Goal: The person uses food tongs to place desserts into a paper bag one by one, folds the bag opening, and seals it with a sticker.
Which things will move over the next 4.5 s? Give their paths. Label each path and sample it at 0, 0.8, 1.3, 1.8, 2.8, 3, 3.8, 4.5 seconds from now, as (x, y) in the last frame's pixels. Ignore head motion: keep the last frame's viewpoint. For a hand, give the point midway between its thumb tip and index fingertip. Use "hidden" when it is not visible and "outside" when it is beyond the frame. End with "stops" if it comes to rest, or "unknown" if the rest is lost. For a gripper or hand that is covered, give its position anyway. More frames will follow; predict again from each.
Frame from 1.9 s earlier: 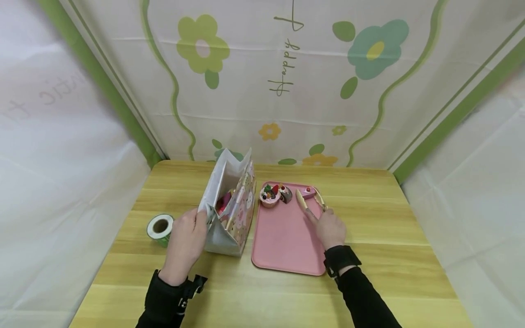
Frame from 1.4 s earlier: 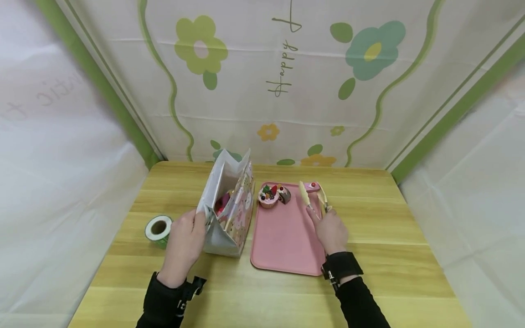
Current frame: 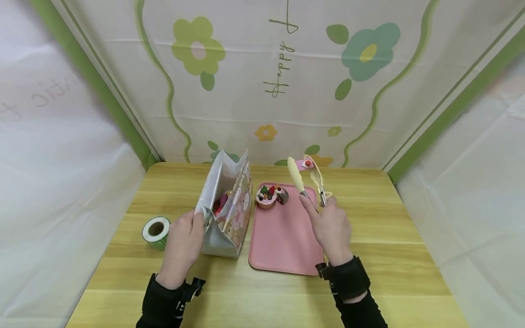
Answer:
cream food tongs: (312, 191) (301, 190) (279, 188) (256, 188) (247, 189) stops
pink cake slice: (304, 164) (287, 160) (259, 158) (232, 162) (224, 169) (223, 169) (225, 170) hidden
right hand: (314, 207) (302, 207) (282, 203) (260, 206) (252, 206) stops

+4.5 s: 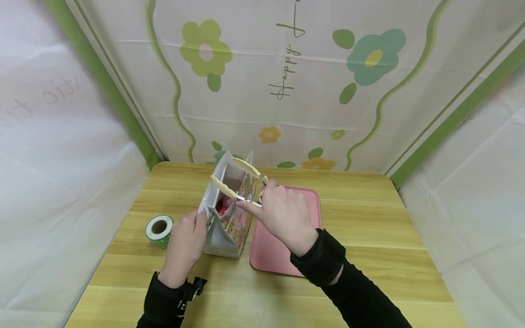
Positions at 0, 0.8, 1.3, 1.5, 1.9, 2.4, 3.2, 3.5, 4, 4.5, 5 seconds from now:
cream food tongs: (249, 188) (255, 186) (285, 183) (294, 189) (302, 205) (307, 213) (299, 210) (302, 213) (306, 213) (306, 207) (297, 200)
chocolate swiss roll: (285, 195) (285, 195) (285, 195) (285, 195) (285, 195) (285, 195) (285, 194) (288, 195) (294, 192) (292, 182) (278, 167)
right hand: (254, 208) (258, 203) (285, 195) (294, 200) (302, 212) (306, 226) (302, 222) (303, 226) (308, 225) (306, 220) (300, 213)

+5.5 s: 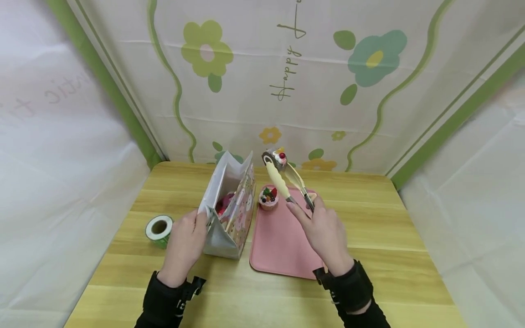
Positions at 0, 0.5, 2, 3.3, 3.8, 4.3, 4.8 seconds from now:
cream food tongs: (298, 196) (280, 189) (263, 185) (261, 191) (262, 190) (294, 177) (291, 203)
chocolate swiss roll: (275, 159) (248, 150) (230, 174) (227, 183) (227, 190) stops
right hand: (299, 207) (284, 204) (273, 205) (270, 211) (273, 209) (296, 191) (293, 211)

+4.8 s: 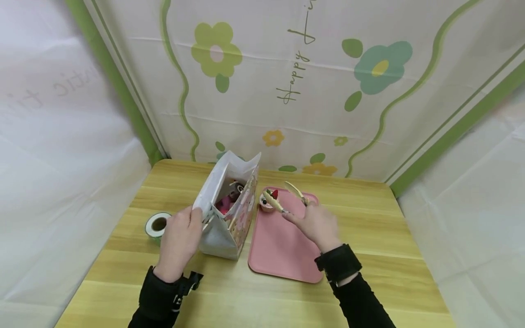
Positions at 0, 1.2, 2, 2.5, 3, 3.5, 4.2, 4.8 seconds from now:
cream food tongs: (294, 205) (283, 211) (295, 210) (305, 203) (306, 193) (294, 184) (256, 192) (256, 191)
round fruit-topped cake: (269, 200) (271, 197) (283, 190) (292, 179) (295, 165) (276, 150) (230, 174) (231, 177)
right hand: (296, 213) (284, 223) (296, 220) (304, 215) (306, 207) (294, 201) (260, 211) (262, 214)

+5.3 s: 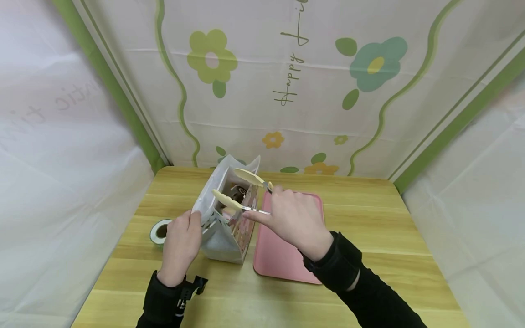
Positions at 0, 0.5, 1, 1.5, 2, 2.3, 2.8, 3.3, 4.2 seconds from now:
cream food tongs: (253, 197) (271, 180) (297, 208) (297, 218) (298, 224) (303, 224) (304, 217) stops
pink tray: (290, 237) (290, 237) (290, 237) (290, 237) (290, 234) (296, 232) (301, 229) stops
left hand: (195, 221) (196, 220) (196, 220) (196, 220) (198, 219) (199, 219) (210, 216) (213, 211) (183, 190)
right hand: (263, 216) (276, 195) (302, 215) (303, 228) (305, 233) (309, 233) (299, 210) (248, 205) (248, 217)

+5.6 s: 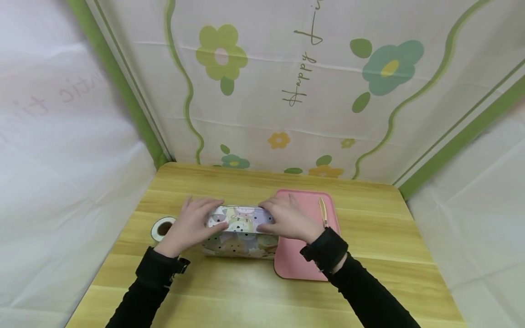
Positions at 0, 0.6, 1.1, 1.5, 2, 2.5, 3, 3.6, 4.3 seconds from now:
patterned paper bag: (240, 232) (238, 234) (239, 233) (240, 232) (244, 235) (245, 235) (246, 235) stops
left hand: (225, 216) (226, 217) (207, 221) (223, 222) (223, 223) (225, 223) (235, 223) (239, 225) (224, 225)
right hand: (256, 218) (246, 219) (273, 213) (260, 218) (259, 219) (263, 220) (262, 221) (259, 226) (270, 222)

